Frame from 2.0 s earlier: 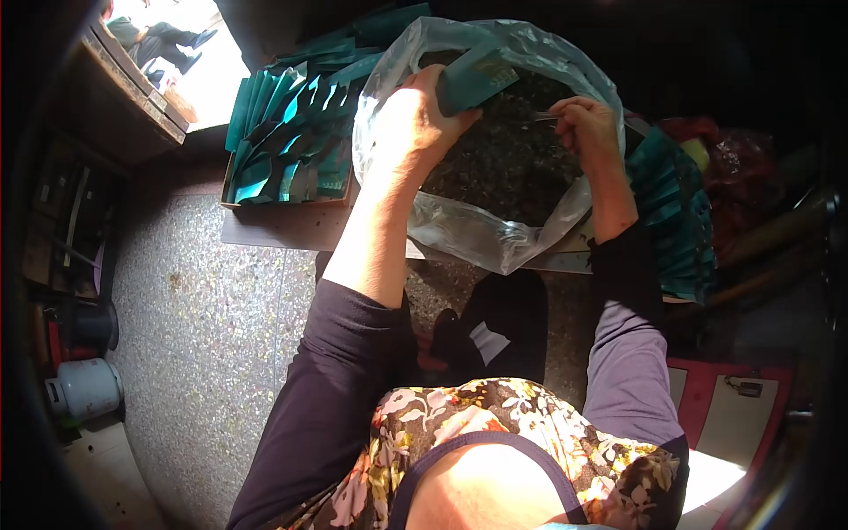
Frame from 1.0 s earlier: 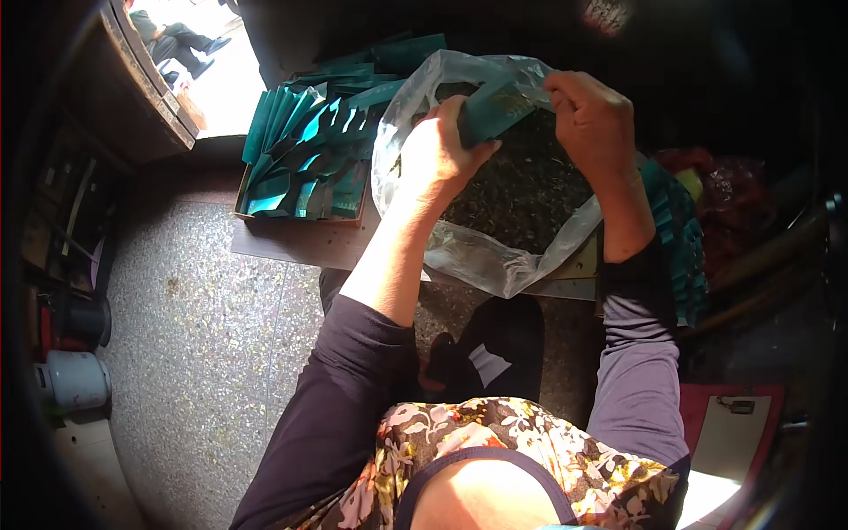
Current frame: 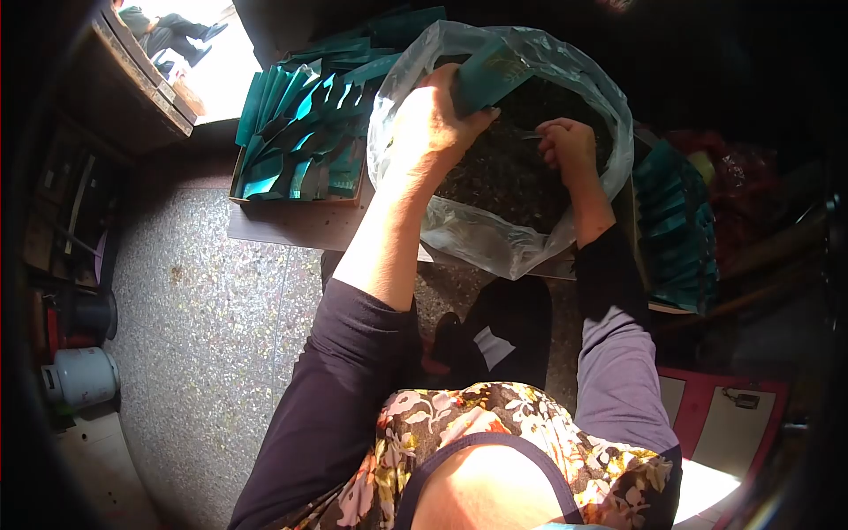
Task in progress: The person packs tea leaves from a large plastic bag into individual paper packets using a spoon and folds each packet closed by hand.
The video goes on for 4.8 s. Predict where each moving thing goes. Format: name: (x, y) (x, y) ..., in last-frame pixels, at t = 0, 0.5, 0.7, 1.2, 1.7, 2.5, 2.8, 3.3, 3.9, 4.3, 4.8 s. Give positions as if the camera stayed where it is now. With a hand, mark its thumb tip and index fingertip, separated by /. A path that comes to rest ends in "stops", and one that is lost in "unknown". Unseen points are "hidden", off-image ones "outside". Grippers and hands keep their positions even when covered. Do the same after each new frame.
teal paper packet: (488, 76) (494, 85) (498, 85) (493, 79) (488, 74) (502, 86) (529, 68) (530, 79) (517, 88) (529, 103) (698, 230)
clear plastic spoon: (527, 135) (578, 76) (560, 74) (542, 66) (537, 52) (545, 162) stops
left hand: (492, 115)/(457, 73) (494, 119)/(462, 72) (496, 123)/(465, 74) (498, 118)/(463, 71) (498, 114)/(463, 66) (511, 125)/(480, 71) (521, 112)/(468, 58) (533, 128)/(494, 73) (523, 132)/(487, 74) (536, 136)/(511, 76) (551, 142)/(527, 92)
right hand: (551, 131)/(538, 129) (621, 80)/(605, 75) (589, 65)/(571, 61) (568, 57)/(557, 51) (574, 52)/(561, 42) (542, 85)/(540, 62) (594, 60)/(592, 51) (578, 66)/(576, 61) (554, 71)/(551, 53) (573, 98)/(571, 86) (732, 235)/(735, 224)

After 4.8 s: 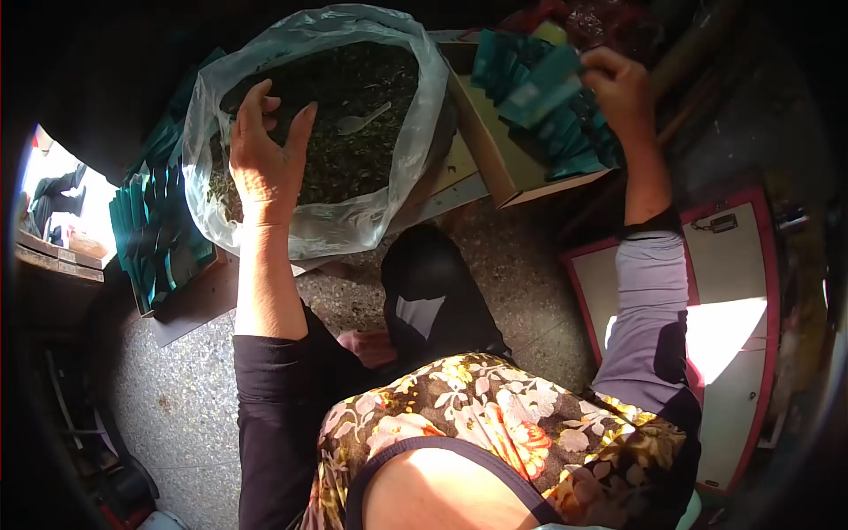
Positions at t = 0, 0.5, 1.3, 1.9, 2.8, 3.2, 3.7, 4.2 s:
teal paper packet: (542, 87) (561, 119) (561, 116) (562, 113) hidden hidden hidden hidden
teal paper packet: hidden hidden hidden hidden (141, 118) (191, 80) (191, 70) (161, 95)
left hand: (313, 109)/(269, 84) (312, 109)/(279, 87) (312, 111)/(285, 92) (309, 113)/(285, 95) (264, 124)/(227, 97) (203, 181)/(169, 148) (203, 188)/(169, 156) (261, 151)/(188, 105)
right hand: (586, 70)/(583, 57) (564, 107)/(558, 103) (569, 110)/(560, 101) (572, 106)/(563, 99) (260, 27)/(248, 22) (225, 44)/(227, 35) (225, 39)/(235, 31) (285, 30)/(288, 36)

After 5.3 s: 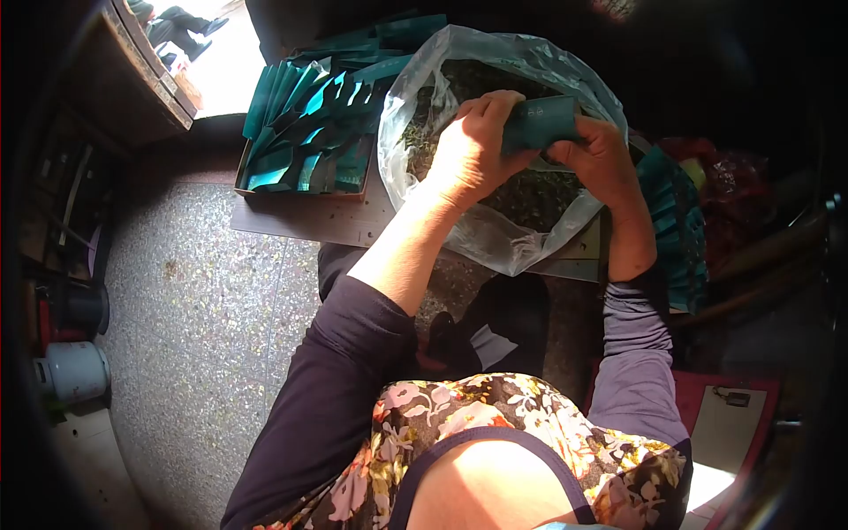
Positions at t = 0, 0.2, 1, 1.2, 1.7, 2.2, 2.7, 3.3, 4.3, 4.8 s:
clear plastic spoon: (546, 164) (546, 164) (540, 163) (538, 148) (524, 139) (574, 110) (561, 108) hidden (510, 141) (578, 106)
teal paper packet: (537, 123) (531, 121) (481, 82) (475, 81) (481, 90) (501, 103) (497, 103) (519, 107) (492, 89) (502, 98)
left hand: (526, 152)/(521, 99) (521, 152)/(516, 98) (482, 112)/(452, 66) (478, 112)/(445, 65) (474, 120)/(451, 71) (488, 134)/(472, 89) (486, 138)/(467, 94) (504, 138)/(495, 88) (493, 123)/(462, 76) (495, 130)/(472, 82)
right hand: (552, 150)/(547, 138) (543, 139)/(536, 127) (561, 172)/(556, 154) (560, 153)/(553, 145) (541, 141)/(530, 135) (608, 115)/(598, 107) (592, 110)/(583, 102) (565, 107)/(558, 101) (523, 141)/(513, 138) (601, 106)/(591, 100)

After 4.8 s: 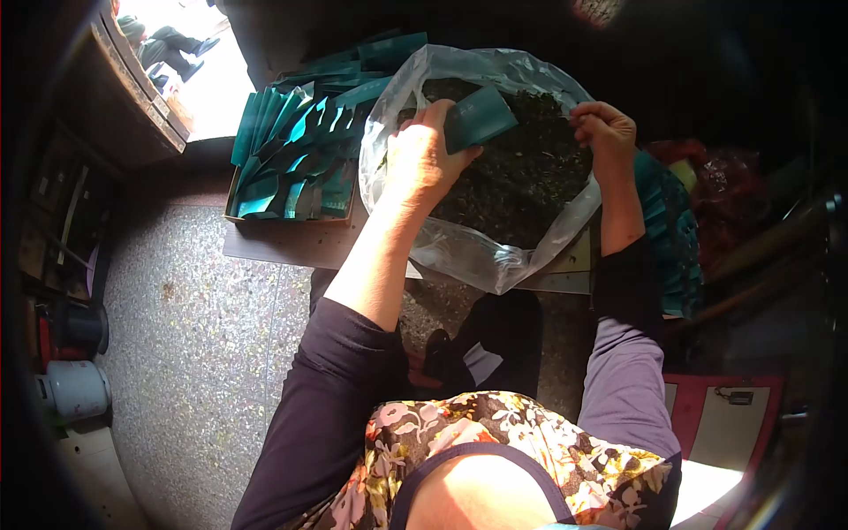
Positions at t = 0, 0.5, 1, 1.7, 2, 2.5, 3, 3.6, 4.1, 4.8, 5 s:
clear plastic spoon: (559, 119) (543, 118) (527, 116) (503, 149) (539, 125) (528, 137) (518, 148) (507, 143) (549, 107) (494, 77) (486, 85)
right hand: (582, 118)/(572, 112) (529, 114)/(521, 109) (558, 119)/(551, 111) (523, 150)/(514, 145) (570, 125)/(560, 119) (525, 111)/(513, 107) (543, 142)/(533, 137) (531, 141)/(520, 138) (576, 103)/(562, 95) (534, 67)/(522, 68) (519, 83)/(505, 85)

